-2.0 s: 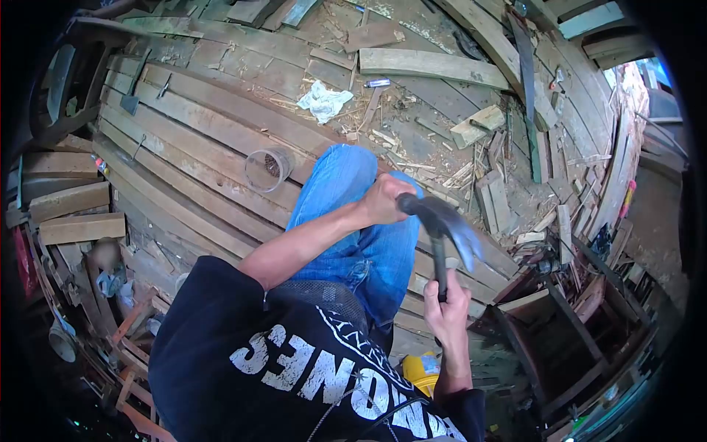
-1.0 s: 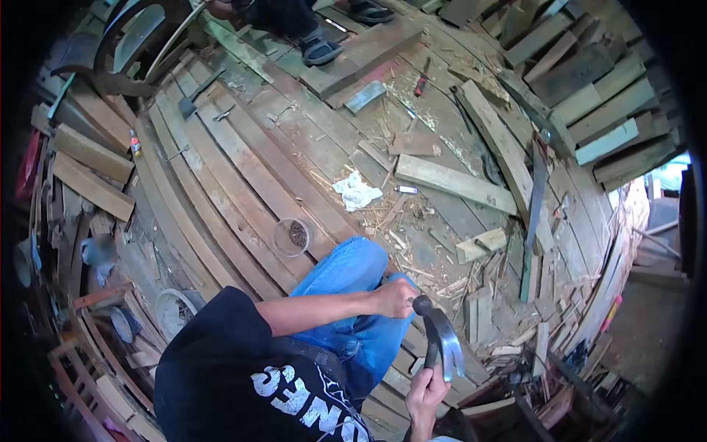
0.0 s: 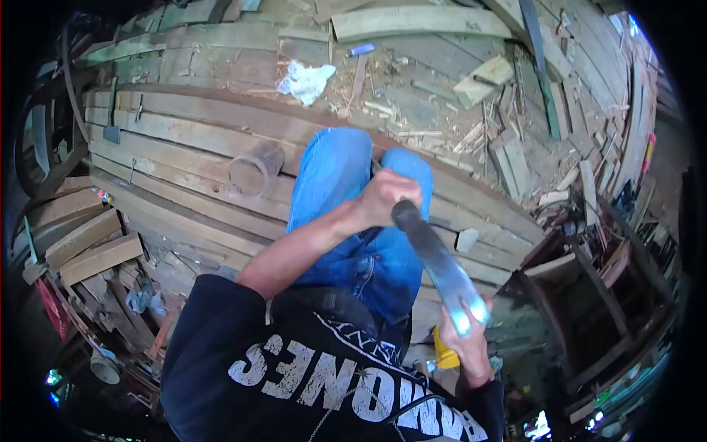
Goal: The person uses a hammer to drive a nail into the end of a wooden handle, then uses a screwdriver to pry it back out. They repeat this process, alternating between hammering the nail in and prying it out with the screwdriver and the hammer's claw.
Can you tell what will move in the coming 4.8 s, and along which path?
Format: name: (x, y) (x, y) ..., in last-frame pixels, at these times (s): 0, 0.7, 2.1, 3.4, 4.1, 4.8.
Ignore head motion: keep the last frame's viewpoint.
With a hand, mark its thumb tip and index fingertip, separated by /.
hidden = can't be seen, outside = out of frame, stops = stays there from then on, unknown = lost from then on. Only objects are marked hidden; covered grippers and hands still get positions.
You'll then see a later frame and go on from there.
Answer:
claw hammer: (444, 271) (459, 261) (465, 255) (469, 220) (441, 218) hidden
wooden handle: (377, 168) (376, 171) (377, 170) (385, 161) (426, 226) (288, 419)
thin metal screwdriver rod: (403, 200) (403, 199) (401, 206) (370, 151) (477, 210) outside
left hand: (419, 205)/(400, 205) (420, 197)/(400, 200) (420, 202)/(403, 206) (364, 137)/(399, 145) (446, 241)/(439, 221) (352, 432)/(343, 429)
right hand: (445, 295)/(446, 292) (445, 296)/(451, 288) (453, 286)/(450, 281) (461, 246)/(459, 255) (456, 215)/(456, 223) outside

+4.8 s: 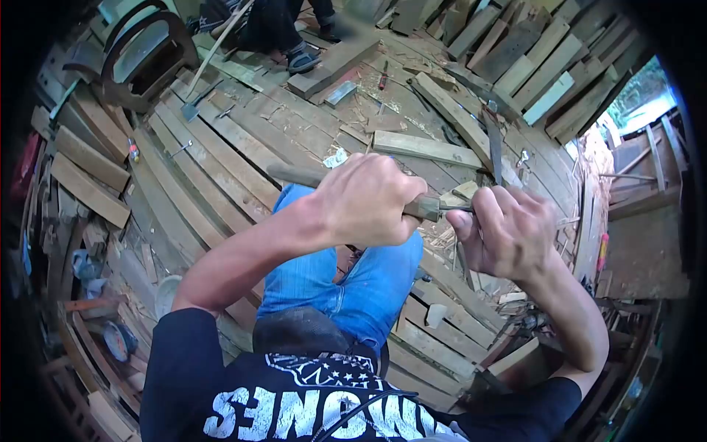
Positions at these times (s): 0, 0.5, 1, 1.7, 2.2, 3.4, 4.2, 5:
wooden handle: (359, 191) (347, 187) (326, 144) (373, 144) (374, 156) (323, 176) (327, 167) (329, 168)
thin metal screwdriver rod: (462, 208) (434, 195) (390, 139) (409, 152) (421, 160) (340, 175) hidden (349, 174)
left hand: (407, 220)/(406, 199) (398, 211)/(396, 203) (356, 149)/(356, 145) (402, 156)/(406, 149) (408, 168)/(411, 165) (331, 195)/(311, 187) (346, 178)/(329, 175) (344, 166)/(325, 168)
right hand: (448, 212)/(487, 220) (436, 193)/(452, 211) (382, 127)/(395, 141) (413, 139)/(429, 147) (423, 158)/(434, 166) (345, 178)/(361, 178) (350, 181)/(362, 184) (358, 179)/(372, 190)

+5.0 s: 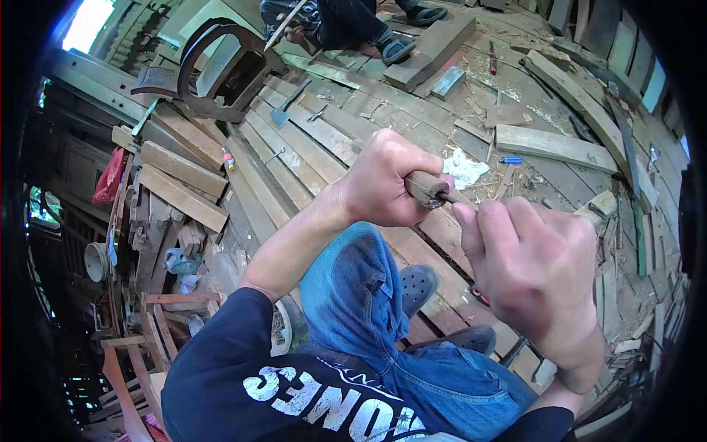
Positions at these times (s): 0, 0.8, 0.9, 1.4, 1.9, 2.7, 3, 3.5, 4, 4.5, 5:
wooden handle: (422, 187) (434, 208) (437, 210) (411, 159) (437, 188) (430, 190) (418, 186) (426, 188) (428, 192) (420, 182) (404, 147)
thin metal screwdriver rod: (455, 202) (466, 210) (469, 211) (506, 188) (469, 195) (455, 196) (450, 199) (452, 195) (458, 194) (459, 193) (492, 166)
left hand: (449, 181)/(415, 186) (425, 239)/(408, 220) (426, 243)/(407, 221) (464, 164)/(444, 161) (442, 209)/(430, 203) (440, 213)/(419, 203) (438, 202)/(435, 198) (439, 206)/(429, 204) (442, 220)/(420, 211) (454, 191)/(429, 194) (442, 148)/(401, 171)
right hand: (472, 214)/(500, 239) (474, 217)/(498, 218) (479, 218)/(499, 216) (484, 174)/(503, 197) (476, 200)/(492, 204) (455, 203)/(484, 215) (452, 203)/(479, 226) (456, 198)/(485, 208) (459, 196)/(497, 206) (471, 196)/(491, 206) (491, 172)/(500, 181)

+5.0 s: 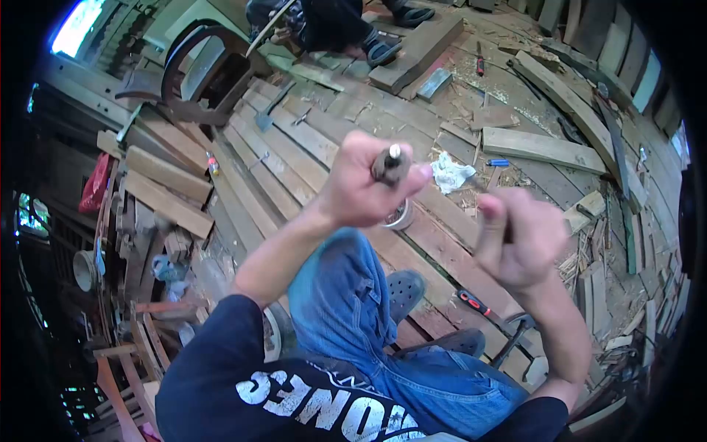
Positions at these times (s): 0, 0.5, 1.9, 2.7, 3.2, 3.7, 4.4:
wooden handle: (389, 166) (405, 182) (375, 176) (386, 192) (387, 202) (400, 167) (403, 184)
thin metal screwdriver rod: (482, 188) (457, 209) (479, 211) (488, 216) (462, 214) (440, 195) (444, 206)
left hand: (430, 167)/(386, 191) (445, 175)/(399, 191) (432, 201)/(431, 182) (427, 199)/(416, 202) (427, 190)/(413, 200) (429, 164)/(407, 191) (428, 156)/(401, 185)
right hand: (480, 194)/(489, 203) (462, 211)/(483, 221) (463, 204)/(480, 224) (470, 209)/(492, 225) (455, 211)/(472, 227) (441, 210)/(457, 223) (446, 214)/(465, 223)

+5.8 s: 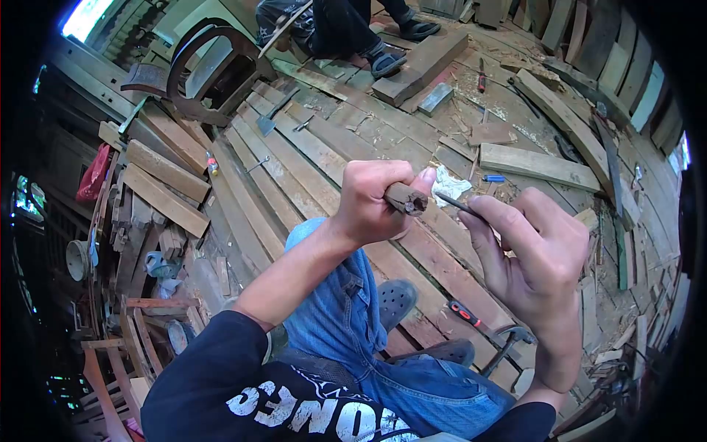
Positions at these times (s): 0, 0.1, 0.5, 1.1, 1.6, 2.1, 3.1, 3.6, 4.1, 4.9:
wooden handle: (403, 199) (402, 196) (400, 194) (426, 237) (429, 224) (426, 228) (420, 200) (415, 197) (413, 208) (380, 197)
thin metal screwdriver rod: (458, 206) (447, 210) (447, 217) (456, 246) (462, 230) (457, 231) (447, 200) (468, 189) (456, 206) (436, 215)
left hand: (433, 173)/(399, 198) (432, 173)/(399, 199) (434, 180)/(402, 197) (427, 250)/(416, 243) (438, 245)/(418, 240) (429, 252)/(414, 244) (435, 208)/(437, 207) (433, 211)/(427, 208) (430, 222)/(421, 216) (412, 210)/(407, 205)
right hand: (476, 229)/(478, 206) (473, 232)/(472, 209) (478, 241)/(474, 220) (478, 248)/(475, 246) (478, 237)/(475, 235) (459, 221)/(488, 230) (451, 199)/(480, 217) (458, 197)/(479, 197) (444, 215)/(459, 203) (441, 219)/(465, 229)

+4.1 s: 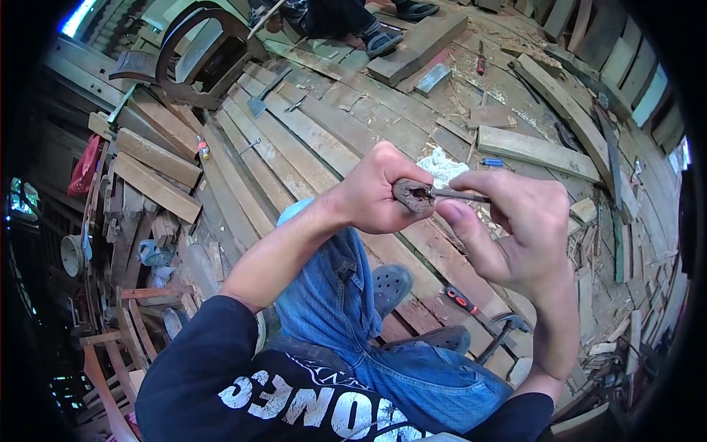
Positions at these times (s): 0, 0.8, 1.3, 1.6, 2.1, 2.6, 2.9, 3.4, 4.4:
wooden handle: (412, 194) (376, 181) (399, 191) (384, 184) (410, 188) (398, 171) (393, 159) (413, 178) (384, 169)
thin metal screwdriver rod: (462, 196) (437, 203) (434, 199) (487, 172) (433, 200) (438, 173) (446, 171) (444, 184) (432, 182)
left hand: (430, 210)/(421, 203) (410, 196)/(404, 190) (420, 206)/(408, 202) (418, 199)/(371, 197) (433, 183)/(408, 188) (431, 145)/(400, 172) (434, 148)/(400, 170) (450, 169)/(415, 180) (440, 154)/(409, 168)
right hand: (447, 205)/(465, 192) (442, 208)/(468, 219) (442, 202)/(464, 216) (483, 179)/(495, 199) (446, 213)/(471, 225) (437, 184)/(452, 198) (453, 183)/(463, 193) (455, 198)/(474, 211) (443, 191)/(459, 202)

